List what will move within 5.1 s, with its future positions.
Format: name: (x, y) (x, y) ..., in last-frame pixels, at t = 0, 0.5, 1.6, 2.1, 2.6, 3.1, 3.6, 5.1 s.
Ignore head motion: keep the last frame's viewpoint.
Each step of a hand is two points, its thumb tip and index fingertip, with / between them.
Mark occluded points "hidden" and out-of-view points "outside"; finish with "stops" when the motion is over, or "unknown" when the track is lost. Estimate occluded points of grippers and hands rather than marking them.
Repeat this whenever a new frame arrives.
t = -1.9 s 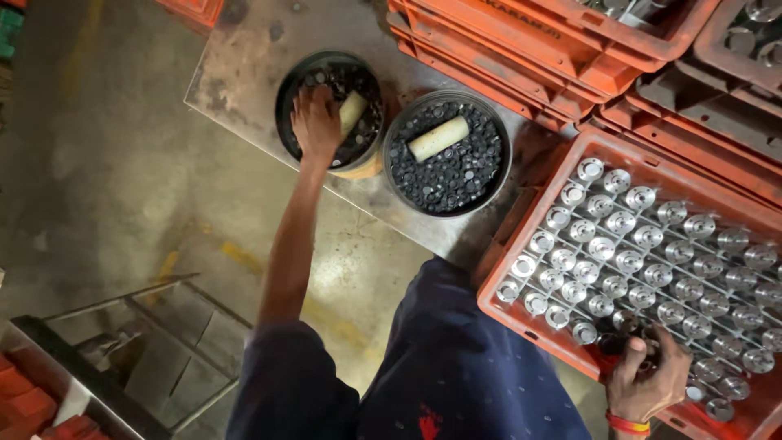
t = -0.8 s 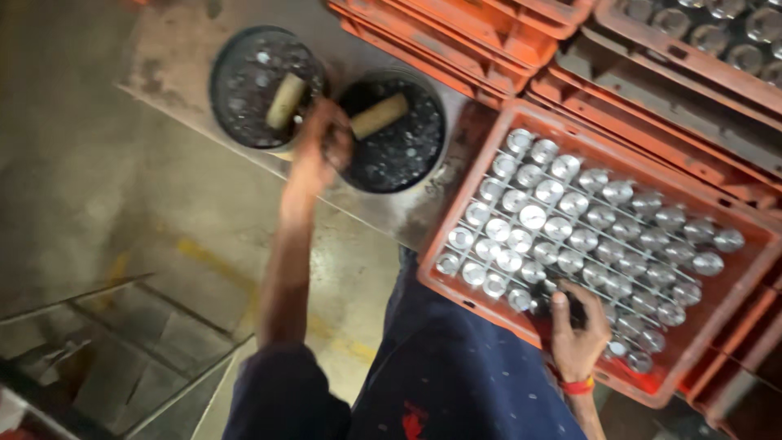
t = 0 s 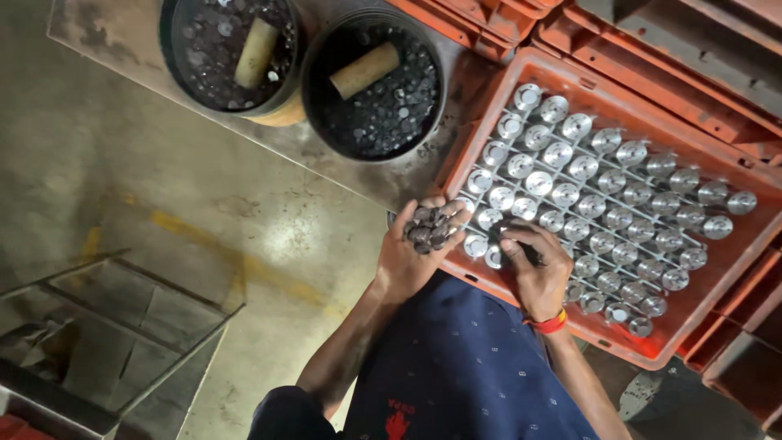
handful of small dark discs: (429, 229) (451, 238) (466, 242) (499, 286) (476, 258) (514, 245) (497, 258) (520, 271)
left hand: (412, 202)/(444, 201) (450, 210)/(472, 216) (471, 212)/(488, 213) (524, 260)/(528, 263) (490, 223)/(505, 236) (531, 239)/(536, 234) (506, 229)/(518, 241) (536, 248)/(557, 241)
right hand: (505, 242)/(509, 232) (517, 222)/(523, 214) (518, 242)/(523, 235) (517, 275)/(519, 253) (537, 240)/(548, 240) (550, 269)/(558, 256) (555, 246)/(562, 240) (590, 257)/(595, 247)

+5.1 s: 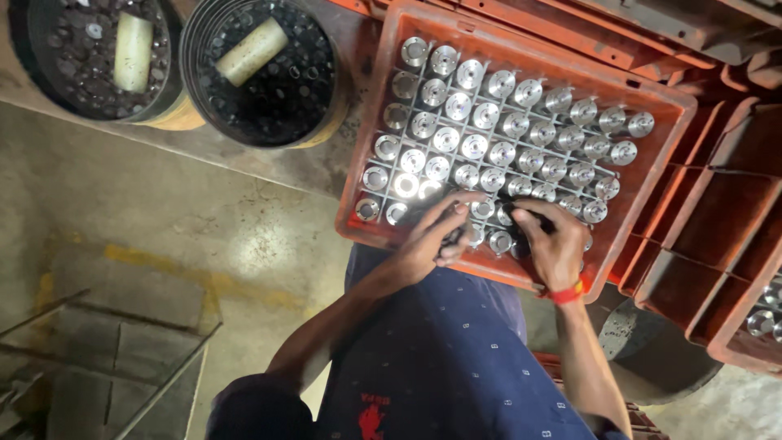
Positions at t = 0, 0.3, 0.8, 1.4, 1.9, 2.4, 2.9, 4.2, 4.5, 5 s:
handful of small dark discs: (452, 236) (482, 254) (465, 235) (468, 234) (484, 243) (480, 244) (468, 246) (384, 219) (423, 218) (405, 201)
left hand: (462, 210)/(484, 200) (494, 224)/(500, 221) (471, 206)/(492, 209) (470, 207)/(489, 219) (485, 211)/(500, 219) (481, 212)/(490, 224) (468, 222)/(474, 237) (386, 182)/(404, 191) (432, 204)/(436, 176) (348, 178)/(422, 157)
right hand: (521, 211)/(525, 201) (509, 241)/(512, 230) (529, 214)/(532, 210) (560, 247)/(565, 238) (561, 223)/(562, 215) (531, 253)/(537, 241) (581, 263)/(582, 256) (444, 160)/(452, 156) (437, 217)/(431, 197) (471, 171)/(479, 168)

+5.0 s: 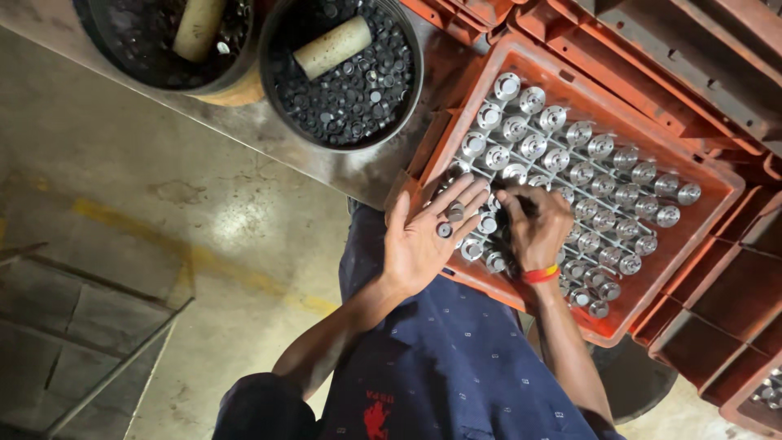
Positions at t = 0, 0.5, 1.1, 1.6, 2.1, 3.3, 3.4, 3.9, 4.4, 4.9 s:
handful of small dark discs: (451, 220) (475, 242) (462, 227) (484, 251) (466, 238) hidden hidden hidden hidden hidden
left hand: (401, 189)/(472, 179) (436, 199)/(508, 205) (426, 194)/(489, 195) (458, 204)/(515, 217) (438, 194)/(502, 198) (360, 160)/(376, 151) (278, 101)/(282, 100) (202, 6)/outside outside outside
right hand: (504, 196)/(513, 195) (489, 247)/(492, 229) (518, 221)/(522, 215) (505, 245)/(517, 228) (538, 207)/(544, 206) (572, 217)/(576, 213) (583, 242)/(584, 239) (564, 248)/(565, 249) (571, 268)/(572, 267) (538, 266)/(544, 261)

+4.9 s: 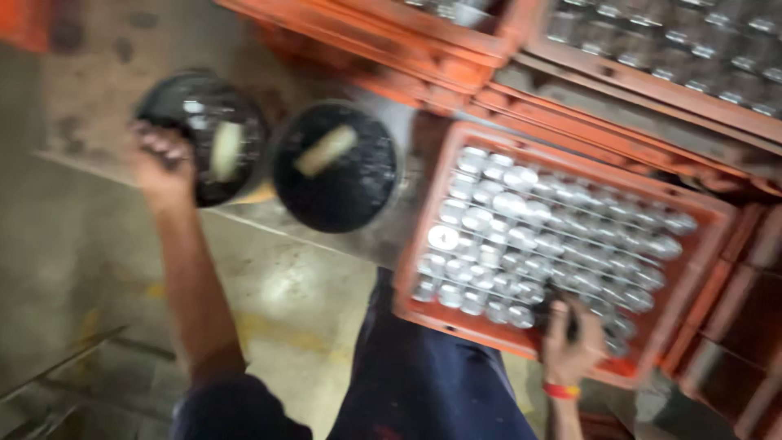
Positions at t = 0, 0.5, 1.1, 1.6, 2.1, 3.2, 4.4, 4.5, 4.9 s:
handful of small dark discs: (162, 145) (550, 300) (493, 290) (534, 322) (506, 301) (499, 311) (450, 278) (451, 275) (481, 299)
left hand: (119, 108)/(132, 119) (555, 290)/(554, 274) (496, 264)/(509, 266) (551, 306)/(560, 277) (511, 276)/(526, 284) (504, 287)/(522, 287) (449, 249)/(462, 255) (451, 249)/(462, 254) (482, 277)/(488, 250)
right hand: (562, 306)/(568, 300) (555, 317)/(558, 288) (575, 268)/(579, 262) (564, 311)/(561, 291) (610, 296)/(612, 287) (621, 309)/(631, 303) (480, 203)/(483, 197) (481, 198)/(485, 192) (487, 279)/(481, 272)

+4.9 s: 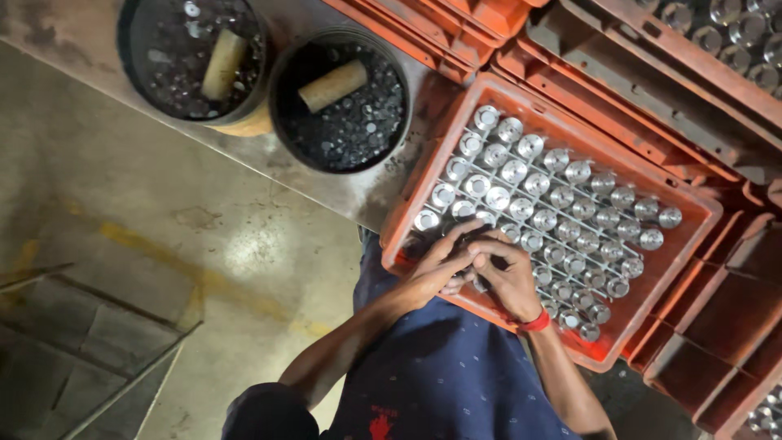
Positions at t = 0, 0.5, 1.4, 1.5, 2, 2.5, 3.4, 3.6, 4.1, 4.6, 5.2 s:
handful of small dark discs: (466, 275) (442, 252) (446, 251) (446, 252) (442, 259) (476, 271) (482, 278) (467, 255) (481, 248) (481, 257) (491, 262)
left hand: (471, 253)/(480, 228) (442, 224)/(450, 238) (445, 226)/(456, 236) (448, 231)/(453, 233) (447, 233)/(455, 237) (486, 244)/(500, 243) (494, 246)/(517, 246) (453, 218)/(495, 216) (441, 201)/(508, 203) (443, 216)/(511, 218) (455, 217)/(522, 225)
right hand: (474, 258)/(469, 250) (488, 190)/(494, 185) (507, 198)/(514, 194) (512, 191)/(517, 186) (508, 196)/(525, 192) (512, 246)/(517, 235) (536, 259)/(542, 247) (559, 238)/(564, 235) (557, 236)/(561, 229) (548, 272)/(559, 267) (589, 235)/(594, 228)

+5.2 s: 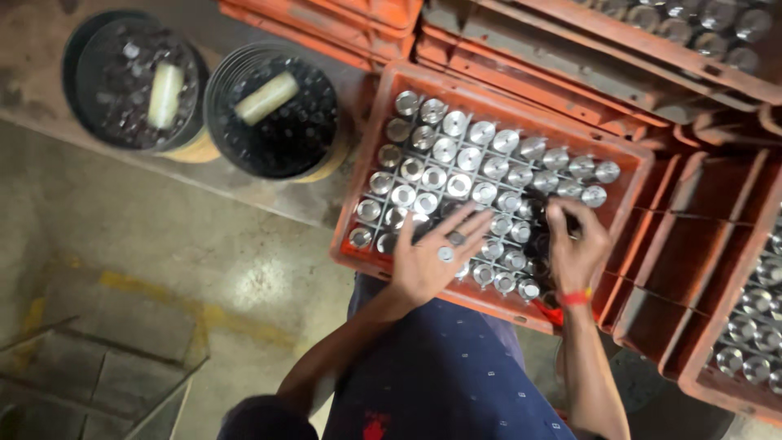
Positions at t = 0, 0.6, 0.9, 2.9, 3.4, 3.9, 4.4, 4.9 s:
handful of small dark discs: (451, 247) (445, 269) (447, 264) hidden hidden hidden hidden hidden
handful of small dark discs: hidden hidden hidden hidden hidden (154, 95) (436, 219) (357, 194)
left hand: (409, 208)/(476, 207) (416, 221)/(482, 229) (417, 214)/(484, 220) (187, 81)/(167, 62) (157, 75)/(149, 74) (119, 63)/(147, 77) (438, 192)/(448, 203) (347, 167)/(360, 176)
right hand: (542, 206)/(547, 199) (563, 231)/(562, 225) (556, 208)/(564, 201) unknown

